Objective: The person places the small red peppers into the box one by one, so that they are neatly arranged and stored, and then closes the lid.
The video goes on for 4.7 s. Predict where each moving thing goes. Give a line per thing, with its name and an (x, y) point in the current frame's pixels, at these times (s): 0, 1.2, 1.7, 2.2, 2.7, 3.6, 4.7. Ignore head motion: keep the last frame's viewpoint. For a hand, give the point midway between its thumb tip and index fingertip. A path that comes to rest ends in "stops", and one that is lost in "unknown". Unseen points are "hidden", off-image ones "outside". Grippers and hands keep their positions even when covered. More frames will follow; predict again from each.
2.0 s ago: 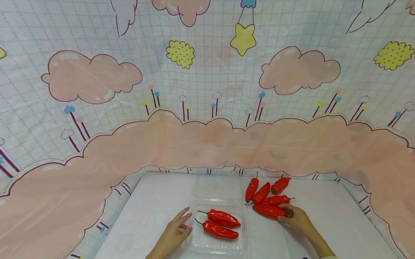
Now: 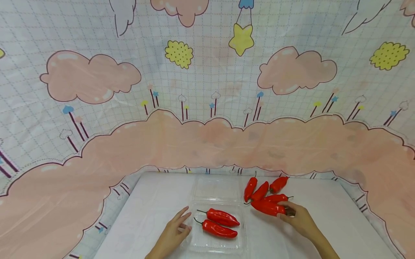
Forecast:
red pepper: (268, 208) (254, 207) (248, 213) (242, 218) (237, 220) (229, 225) (216, 231)
right hand: (272, 210) (258, 208) (253, 214) (248, 219) (243, 220) (235, 224) (220, 230)

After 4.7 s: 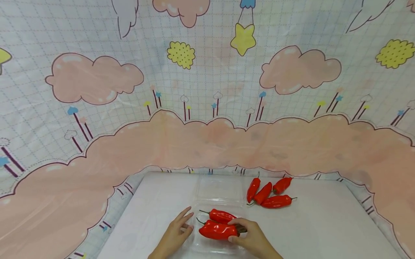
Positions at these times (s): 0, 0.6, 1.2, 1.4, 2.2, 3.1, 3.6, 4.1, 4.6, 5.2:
red pepper: (219, 232) (213, 236) (211, 239) stops
right hand: (222, 231) (217, 235) (212, 239) (212, 240) (215, 239) (235, 218) (249, 209) (259, 205) (269, 200) (280, 197)

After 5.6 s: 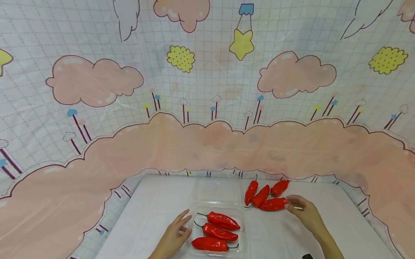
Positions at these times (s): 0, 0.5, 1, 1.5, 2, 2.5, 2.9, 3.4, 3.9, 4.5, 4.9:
right hand: (280, 201) (282, 198) (281, 196) (278, 200) (277, 204) (279, 206) (283, 208) (286, 208) (285, 205) (279, 202) (275, 204)

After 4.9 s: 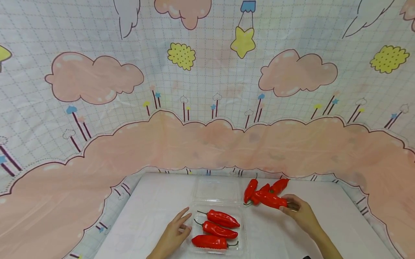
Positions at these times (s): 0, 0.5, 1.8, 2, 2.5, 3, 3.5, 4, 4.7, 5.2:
red pepper: (271, 200) (265, 200) (248, 207) (243, 210) (236, 213) (229, 213) (224, 213) (218, 215) (213, 216) (210, 216)
right hand: (275, 202) (268, 201) (253, 208) (249, 211) (242, 214) (236, 214) (231, 213) (223, 214) (216, 215) (216, 214)

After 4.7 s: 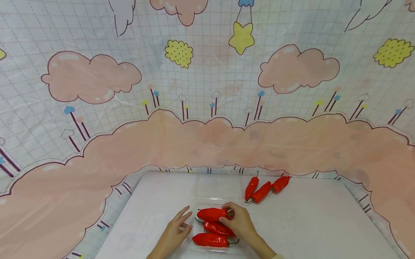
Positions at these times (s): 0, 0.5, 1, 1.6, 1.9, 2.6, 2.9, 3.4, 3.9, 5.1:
right hand: (217, 214) (216, 213) (219, 210) (223, 205) (227, 202) (239, 198) (247, 196) (258, 194) (266, 189) (272, 186)

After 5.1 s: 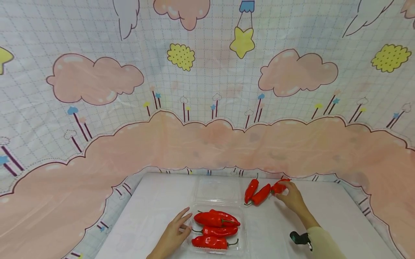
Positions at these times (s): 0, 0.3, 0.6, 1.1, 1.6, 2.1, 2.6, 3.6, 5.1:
red pepper: (279, 186) (280, 186) (280, 187) (280, 186) (281, 184) (280, 186) (279, 187) (280, 186) (269, 191)
right hand: (272, 188) (271, 189) (269, 190) (268, 190) (270, 188) (277, 192) (280, 191) (282, 190) (272, 194)

